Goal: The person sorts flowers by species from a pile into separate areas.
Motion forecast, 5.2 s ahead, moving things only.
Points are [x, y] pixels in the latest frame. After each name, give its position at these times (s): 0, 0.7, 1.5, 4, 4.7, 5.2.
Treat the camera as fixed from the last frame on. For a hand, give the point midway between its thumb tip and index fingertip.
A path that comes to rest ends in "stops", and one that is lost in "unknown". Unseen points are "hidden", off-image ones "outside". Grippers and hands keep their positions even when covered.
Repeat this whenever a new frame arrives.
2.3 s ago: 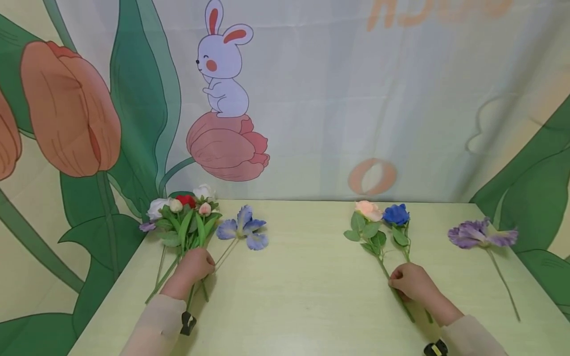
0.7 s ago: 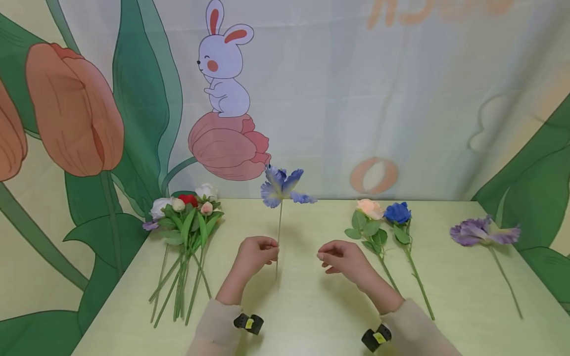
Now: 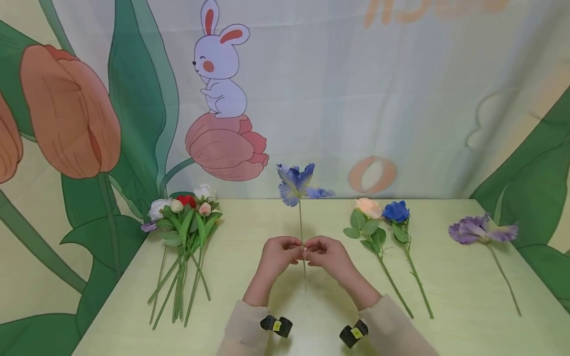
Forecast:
blue iris: [299, 198] [311, 188] [438, 185] [464, 222] stops
pink tulip: [200, 237] [200, 237] [200, 237] [207, 222] [261, 209] [296, 209]
left hand: [302, 242] [299, 237] [202, 253] [214, 244] [265, 232] [297, 237]
right hand: [302, 245] [317, 237] [433, 232] [466, 238] [354, 221] [305, 225]

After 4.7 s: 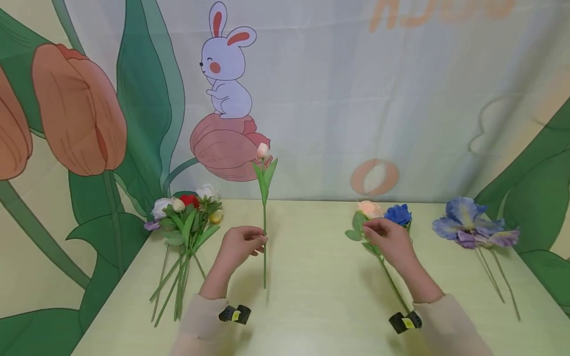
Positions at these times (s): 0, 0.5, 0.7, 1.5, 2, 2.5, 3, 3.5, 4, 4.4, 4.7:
pink tulip: [265, 209] [299, 210] [305, 211] [306, 234] [304, 249] [306, 257] stops
cream tulip: [186, 237] [186, 237] [186, 237] [186, 237] [186, 237] [186, 237] [186, 237] [185, 237] [196, 236] [227, 222] [252, 219]
left hand: [267, 232] [299, 237] [304, 238] [265, 245] [202, 250] [192, 259] [193, 259] [193, 257] [204, 246] [233, 241] [256, 240]
right hand: [356, 223] [308, 226] [305, 227] [306, 240] [303, 251] [304, 255] [302, 257] [302, 256] [308, 251] [310, 240] [302, 237]

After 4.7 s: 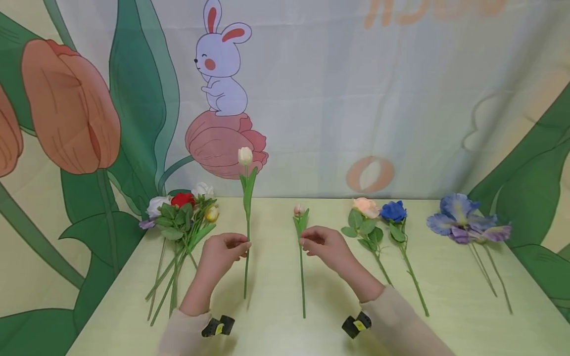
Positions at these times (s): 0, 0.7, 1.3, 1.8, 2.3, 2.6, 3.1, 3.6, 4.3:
cream tulip: [248, 217] [285, 218] [295, 231] [291, 248] [290, 254] [291, 256] [293, 256] stops
left hand: [253, 238] [286, 239] [262, 243] [207, 251] [201, 261] [202, 263] [204, 260] [203, 259] [204, 252]
right hand: [299, 235] [286, 230] [294, 238] [291, 248] [290, 252] [290, 254] [291, 254] stops

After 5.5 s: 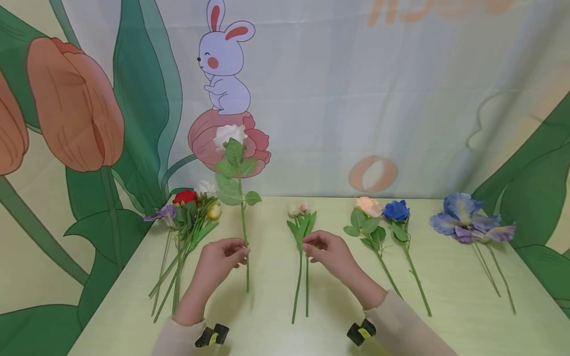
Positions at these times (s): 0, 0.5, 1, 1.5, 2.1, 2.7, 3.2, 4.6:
white rose with broad leaves: [240, 188] [268, 182] [291, 182] [299, 188] [329, 197] [351, 207] [365, 213] [389, 226]
left hand: [251, 242] [277, 246] [293, 249] [294, 249] [247, 248] [202, 256] [186, 265] [182, 273]
right hand: [301, 239] [292, 239] [289, 235] [302, 235] [332, 242] [353, 248] [369, 252] [391, 258]

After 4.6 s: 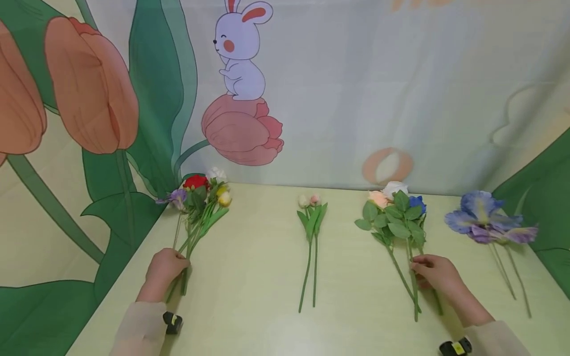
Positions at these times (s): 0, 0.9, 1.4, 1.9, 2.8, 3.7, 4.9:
red rose: [194, 210] [190, 210] [196, 186] [236, 168] [300, 166] [307, 171] [386, 209]
left hand: [193, 259] [194, 250] [205, 239] [245, 230] [300, 235] [307, 237] [210, 242]
right hand: [402, 255] [408, 245] [399, 228] [354, 225] [301, 219] [309, 221] [380, 247]

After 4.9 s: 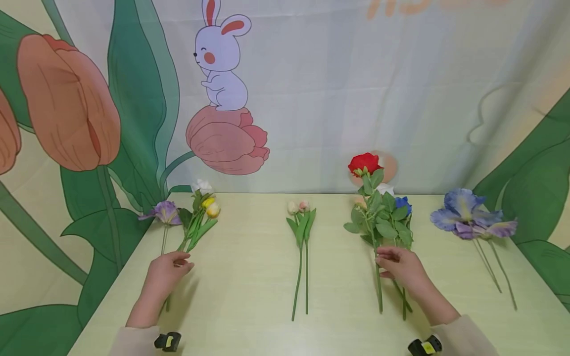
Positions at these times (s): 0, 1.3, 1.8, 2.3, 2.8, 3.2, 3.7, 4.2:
red rose: [371, 212] [370, 225] [360, 231] stops
white rose with small leaves: [196, 211] [196, 211] [189, 216] [187, 197] [205, 186] [235, 181] [273, 171] [301, 168]
left hand: [198, 254] [177, 275] [180, 272] [187, 260] [206, 252] [231, 253] [267, 247] [291, 246]
right hand: [369, 249] [377, 257] [374, 259] [368, 249] [354, 235] [333, 230] [303, 227] [291, 223]

